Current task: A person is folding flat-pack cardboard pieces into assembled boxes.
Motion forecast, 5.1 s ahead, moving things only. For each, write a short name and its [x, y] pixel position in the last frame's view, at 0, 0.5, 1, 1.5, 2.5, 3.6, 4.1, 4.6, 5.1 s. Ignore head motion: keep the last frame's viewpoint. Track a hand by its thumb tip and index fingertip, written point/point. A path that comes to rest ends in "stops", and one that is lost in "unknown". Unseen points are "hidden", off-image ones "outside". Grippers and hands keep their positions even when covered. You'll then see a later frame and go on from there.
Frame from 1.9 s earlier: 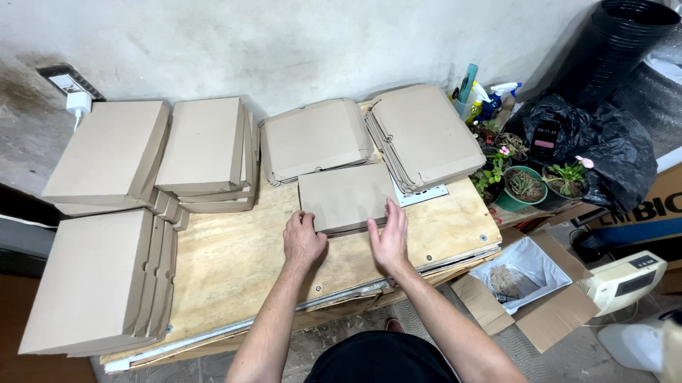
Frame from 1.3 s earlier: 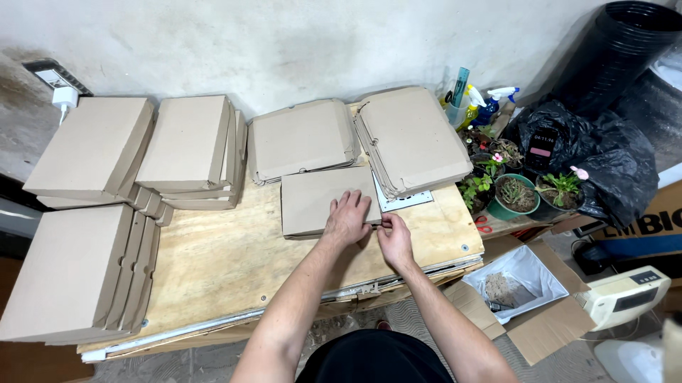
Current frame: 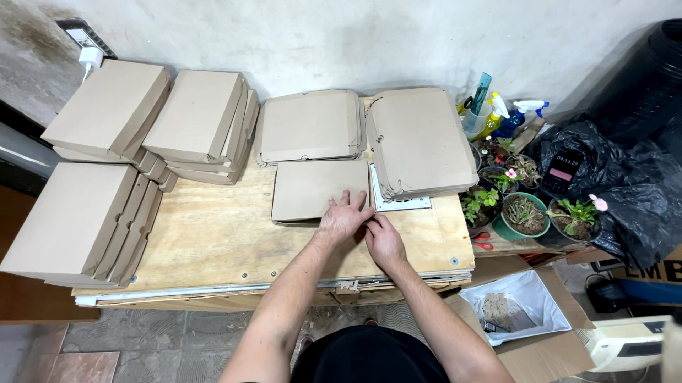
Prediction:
assembled brown cardboard box: [320, 191] [320, 192] [322, 192] [326, 190] [323, 216] [220, 156] [201, 127] [211, 100] [211, 100]
left hand: [364, 221]/[374, 211] [359, 224]/[372, 213] [351, 220]/[343, 204] [287, 220]/[271, 204] [204, 195]/[244, 201] [134, 192]/[117, 186] [174, 195]/[172, 176] [194, 175]/[187, 151] [210, 168]/[200, 154]
right hand: [368, 229]/[364, 223] [370, 227]/[364, 222] [416, 189]/[396, 193] [369, 201]/[370, 200] [347, 217]/[345, 206] [199, 206]/[232, 169] [188, 171]/[212, 159] [219, 179]/[230, 166] [258, 188]/[262, 183]

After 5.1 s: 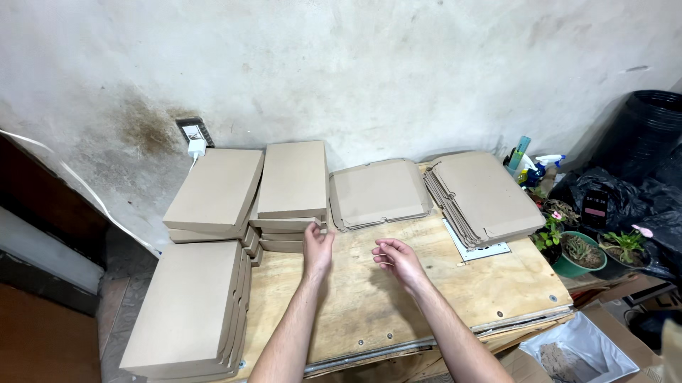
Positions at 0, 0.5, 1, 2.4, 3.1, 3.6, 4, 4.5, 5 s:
die-cut cardboard box blank: [487, 195] [487, 195] [487, 195] [487, 195] [487, 195] [487, 195] [487, 195] [479, 183] [474, 188]
left hand: [336, 230]/[316, 220] [326, 217]/[318, 230] [303, 229]/[317, 239] [326, 224]/[319, 220] [328, 222]/[316, 217] [391, 233]/[393, 234] [456, 236]/[453, 235] [492, 209]/[459, 201] [475, 220]/[459, 218]
right hand: [381, 243]/[377, 240] [399, 243]/[393, 242] [355, 209]/[347, 215] [348, 211]/[342, 217] [349, 212]/[340, 223] [404, 233]/[408, 235] [477, 231]/[479, 233] [498, 221]/[499, 223] [502, 223]/[502, 225]

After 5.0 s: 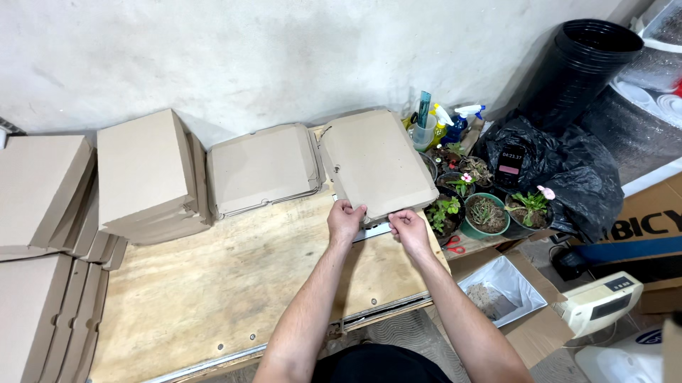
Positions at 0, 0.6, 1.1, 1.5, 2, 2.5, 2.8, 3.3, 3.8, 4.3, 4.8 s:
die-cut cardboard box blank: [378, 164] [378, 165] [384, 169] [383, 174] [373, 178] [292, 232] [266, 267] [286, 270] [286, 275] [293, 291] [294, 295]
left hand: [366, 210]/[352, 206] [355, 210]/[353, 204] [358, 219]/[350, 206] [355, 220]/[352, 215] [339, 212]/[329, 205] [245, 226]/[251, 219] [188, 247]/[211, 249] [234, 282]/[216, 262] [225, 292]/[220, 280] [225, 300]/[211, 287] [232, 304]/[222, 299]
right hand: [388, 217]/[390, 218] [416, 206]/[416, 211] [422, 208]/[433, 213] [428, 205]/[434, 213] [403, 199]/[409, 196] [327, 246]/[324, 239] [310, 295]/[301, 289] [331, 261]/[345, 253] [346, 276]/[351, 254] [342, 255]/[329, 240] [273, 282]/[271, 260]

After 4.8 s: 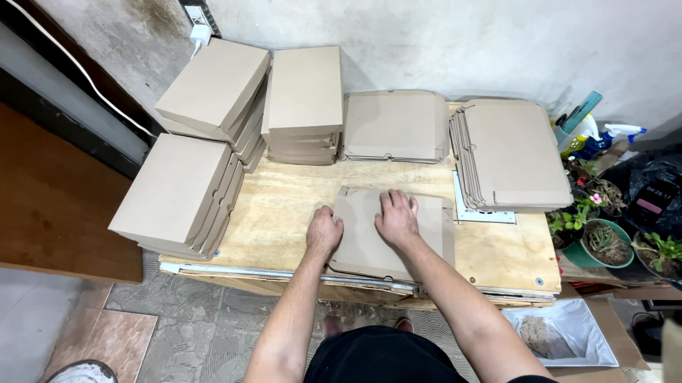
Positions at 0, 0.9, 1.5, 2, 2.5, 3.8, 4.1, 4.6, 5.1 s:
die-cut cardboard box blank: [390, 234] [386, 231] [388, 232] [388, 231] [389, 232] [381, 217] [379, 216] [378, 225] [377, 228]
left hand: [340, 220]/[331, 214] [336, 201]/[335, 192] [341, 196]/[347, 192] [339, 199]/[344, 191] [349, 195]/[339, 189] [338, 193]/[340, 189] [337, 189]/[336, 183] [336, 202]/[335, 198] [335, 203]/[333, 200]
right hand: [380, 214]/[382, 195] [359, 209]/[359, 191] [359, 209]/[359, 191] [360, 210]/[359, 191] [395, 206]/[395, 196] [432, 202]/[439, 196] [440, 208]/[436, 203] [437, 214]/[435, 209] [432, 240]/[432, 228]

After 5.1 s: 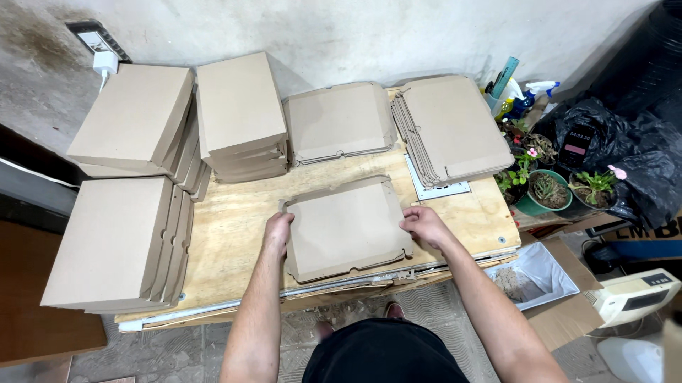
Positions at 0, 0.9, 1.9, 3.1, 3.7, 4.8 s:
die-cut cardboard box blank: [345, 229] [344, 226] [351, 219] [366, 258] [363, 260] [387, 244]
left hand: [297, 214]/[295, 210] [295, 213]/[292, 208] [269, 210]/[303, 205] [316, 222]/[317, 213] [314, 218]/[316, 212] [307, 214]/[310, 213]
right hand: [400, 228]/[397, 216] [398, 214]/[401, 205] [404, 197]/[400, 187] [346, 226]/[336, 211] [343, 224]/[334, 209] [344, 221]/[343, 213]

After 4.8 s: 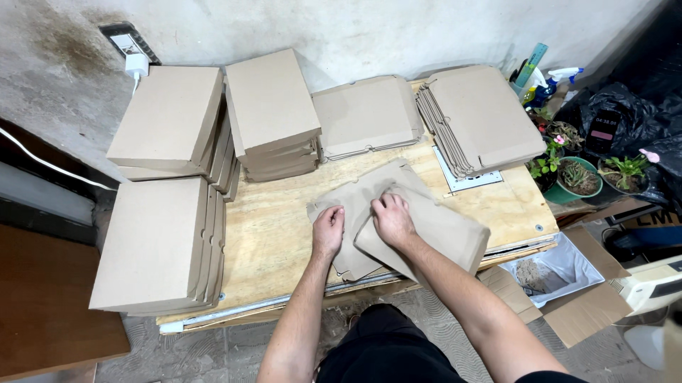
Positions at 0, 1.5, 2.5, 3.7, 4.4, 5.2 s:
die-cut cardboard box blank: [422, 236] [409, 233] [409, 232] [411, 241] [398, 250] [400, 249]
left hand: [341, 210]/[342, 208] [347, 213]/[349, 206] [349, 216]/[350, 208] [353, 217]/[349, 223] [346, 217]/[344, 207] [340, 218]/[337, 211]
right hand: [377, 215]/[376, 207] [358, 223]/[354, 206] [360, 223]/[360, 204] [380, 217]/[383, 215] [357, 240]/[355, 223] [358, 224]/[355, 207]

